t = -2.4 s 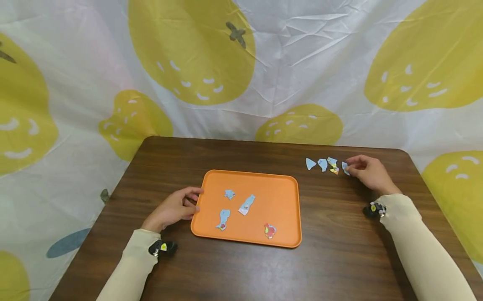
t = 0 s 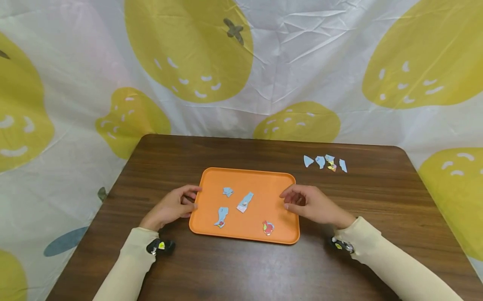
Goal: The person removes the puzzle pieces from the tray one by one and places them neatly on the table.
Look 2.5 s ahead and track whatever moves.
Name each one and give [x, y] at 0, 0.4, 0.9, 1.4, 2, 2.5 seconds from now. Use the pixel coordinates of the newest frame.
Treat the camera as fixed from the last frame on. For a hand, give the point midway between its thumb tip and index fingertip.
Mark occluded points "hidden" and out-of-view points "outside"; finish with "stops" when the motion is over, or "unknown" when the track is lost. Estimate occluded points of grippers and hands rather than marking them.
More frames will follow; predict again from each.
red and yellow puzzle piece: [268, 227] [268, 227] [268, 227] [268, 229] [266, 228] [279, 212]
right hand: [284, 200] [274, 216] [268, 223] [271, 223] [268, 220] [278, 204]

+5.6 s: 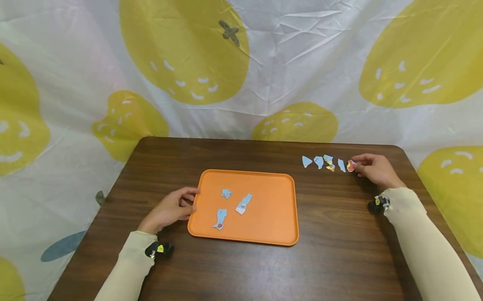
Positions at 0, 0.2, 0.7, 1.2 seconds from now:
right hand: [348, 162] [349, 161] [349, 160] [337, 160]

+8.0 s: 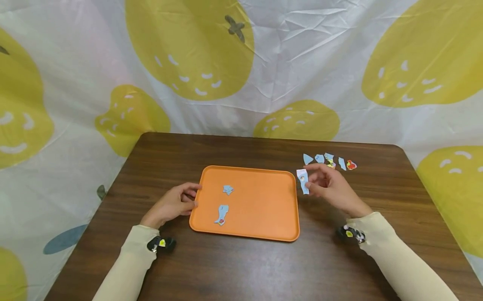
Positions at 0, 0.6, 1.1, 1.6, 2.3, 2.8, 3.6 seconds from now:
long blue and white puzzle piece: [303, 181] [326, 171] [344, 163] [358, 161] [363, 163] [364, 161] [361, 160]
right hand: [303, 176] [325, 166] [343, 158] [356, 156] [360, 159] [360, 158] [352, 156]

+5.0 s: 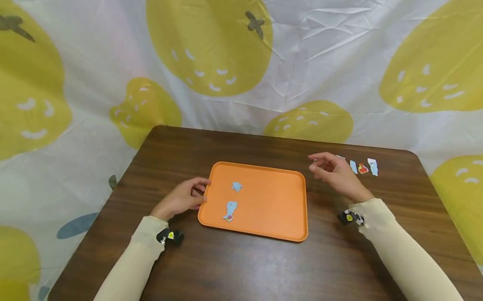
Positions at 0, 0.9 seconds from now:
right hand: [308, 162] [267, 168]

